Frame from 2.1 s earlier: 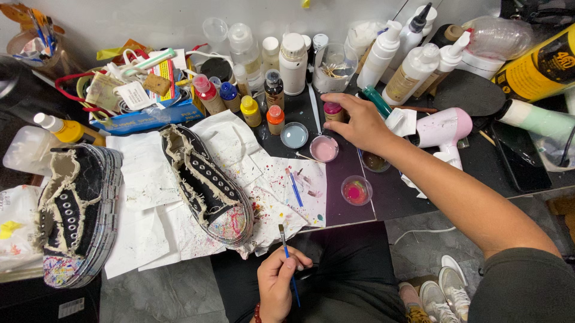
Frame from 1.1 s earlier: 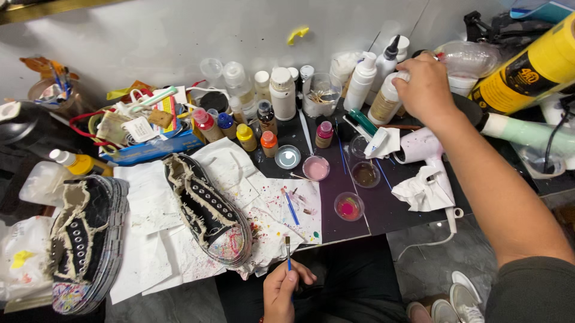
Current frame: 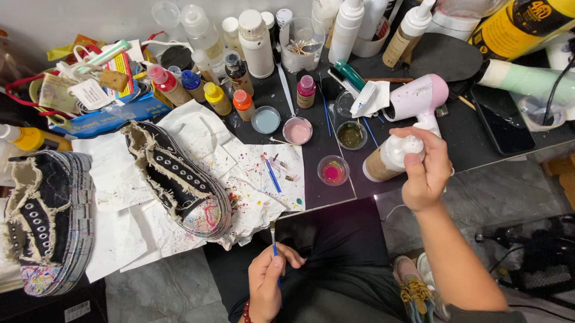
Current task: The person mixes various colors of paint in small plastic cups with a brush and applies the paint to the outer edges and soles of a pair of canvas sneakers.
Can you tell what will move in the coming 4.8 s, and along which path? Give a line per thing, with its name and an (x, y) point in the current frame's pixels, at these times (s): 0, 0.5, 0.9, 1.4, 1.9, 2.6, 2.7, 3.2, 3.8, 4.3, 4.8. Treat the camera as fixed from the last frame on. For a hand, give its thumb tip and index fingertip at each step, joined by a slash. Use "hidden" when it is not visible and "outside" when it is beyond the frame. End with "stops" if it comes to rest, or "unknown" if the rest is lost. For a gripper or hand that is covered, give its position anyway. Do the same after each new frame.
white paint bottle with tan label and flip cap: (391, 157) (384, 165) (392, 166) (365, 144) (363, 144) (377, 151) (376, 150) (407, 119) (381, 29) (373, 45) (371, 57)
blue-handled flat paintbrush: (276, 257) (274, 256) (275, 254) (278, 258) (277, 258) (276, 256) (276, 256) (281, 253) (270, 257) (283, 256) (303, 238)
left hand: (279, 257)/(293, 265) (279, 259)/(292, 265) (278, 255)/(292, 264) (280, 261)/(293, 272) (279, 260)/(292, 270) (279, 258)/(292, 269) (279, 258)/(292, 269) (283, 256)/(288, 273) (274, 258)/(288, 265) (286, 250)/(296, 260) (299, 227)/(317, 232)
right hand: (410, 149)/(412, 127) (434, 138)/(406, 133) (369, 171)/(397, 142) (357, 144)/(346, 135) (355, 145)/(347, 141) (377, 160)/(362, 134) (377, 164)/(366, 133) (392, 130)/(411, 94) (370, 36)/outside (362, 54)/(390, 8) (377, 85)/(393, 58)

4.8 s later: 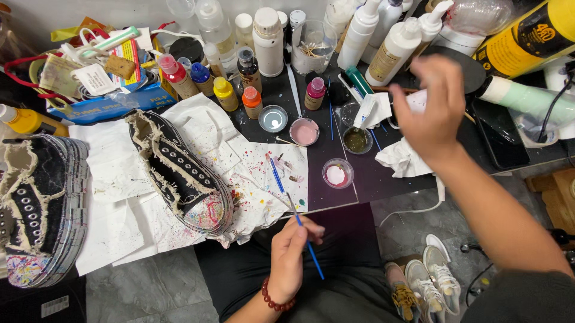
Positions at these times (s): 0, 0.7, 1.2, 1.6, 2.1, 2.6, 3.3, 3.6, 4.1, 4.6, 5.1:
blue-handled flat paintbrush: (305, 237) (376, 167) (367, 168) (362, 171) (361, 163) (355, 171) (357, 179) (354, 186) (351, 182) stops
small clear plastic cup of magenta-pink paint: (337, 173) (340, 169) (341, 171) (340, 170) (339, 171) (339, 171) (337, 183) stops
left hand: (302, 225)/(320, 232) (348, 188)/(322, 144) (346, 185)/(321, 146) (346, 185)/(320, 146) (345, 184)/(319, 147) (344, 184)/(320, 146) (341, 197)/(318, 158) (338, 198)/(317, 159) (341, 196)/(320, 157) stops
right hand: (393, 88)/(415, 63) (371, 162)/(370, 165) (358, 164)/(361, 165) (354, 168)/(358, 168) (355, 160)/(357, 160) (350, 167)/(353, 168) (353, 176)/(353, 176) (352, 181)/(351, 181) (348, 178)/(348, 180) (346, 172)/(348, 174) (342, 176)/(343, 177)

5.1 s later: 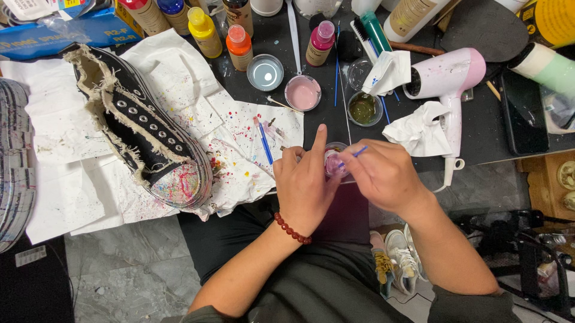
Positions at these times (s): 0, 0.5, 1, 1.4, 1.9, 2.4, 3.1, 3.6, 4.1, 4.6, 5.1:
left hand: (335, 174)/(321, 125) (337, 170)/(320, 124) (336, 174)/(321, 125) (336, 174)/(318, 126) (338, 173)/(316, 126) (339, 172)/(315, 125) (337, 174)/(312, 127) stops
right hand: (343, 152)/(345, 154) (346, 153)/(347, 153) (354, 145)/(354, 146) (349, 148)/(351, 147) (348, 147)/(351, 149) (346, 154)/(345, 153) (347, 148)/(347, 149) (346, 146)/(350, 147) (344, 158)/(343, 157) (342, 158)/(341, 155) (346, 148)/(347, 149)

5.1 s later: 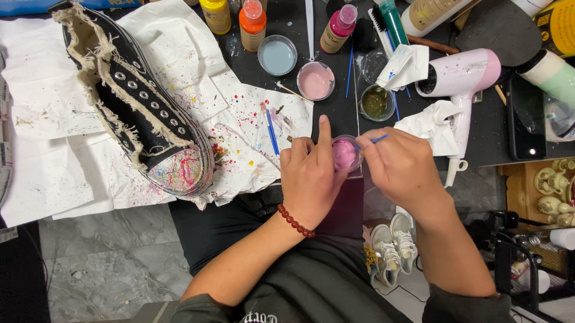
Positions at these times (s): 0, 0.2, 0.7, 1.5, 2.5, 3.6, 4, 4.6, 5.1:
blue-handled flat paintbrush: (368, 143) (366, 142) (376, 145) (377, 190) (377, 223) (383, 233) (376, 230) (366, 237) (367, 247)
small clear plastic cup of magenta-pink paint: (345, 153) (344, 153) (347, 157) (340, 171) (335, 198) (329, 208) (325, 208) (314, 214) (314, 214)
left hand: (345, 168)/(324, 120) (343, 169)/(322, 119) (345, 173)/(323, 123) (339, 184)/(328, 151) (340, 216)/(331, 176) (330, 224)/(329, 181) (334, 220)/(319, 188) (335, 216)/(318, 193) (326, 219)/(312, 191)
right hand: (362, 141)/(362, 142) (361, 141)/(361, 141) (365, 140)/(368, 146) (366, 179)/(367, 181) (360, 216)/(365, 213) (360, 230)/(367, 229) (362, 225)/(361, 222) (348, 231)/(352, 224) (346, 242)/(348, 234)

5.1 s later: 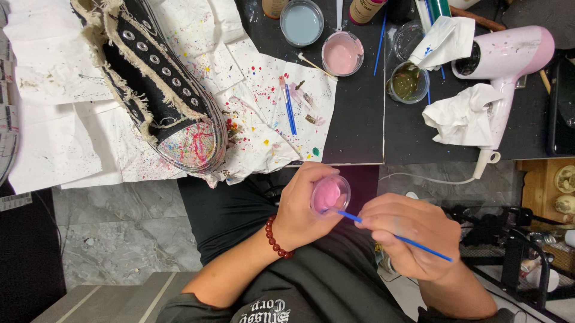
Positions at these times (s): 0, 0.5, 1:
blue-handled flat paintbrush: (391, 234) (399, 231) (391, 220)
right hand: (368, 227)/(370, 219) (380, 221)/(379, 212) (376, 210)/(373, 203)

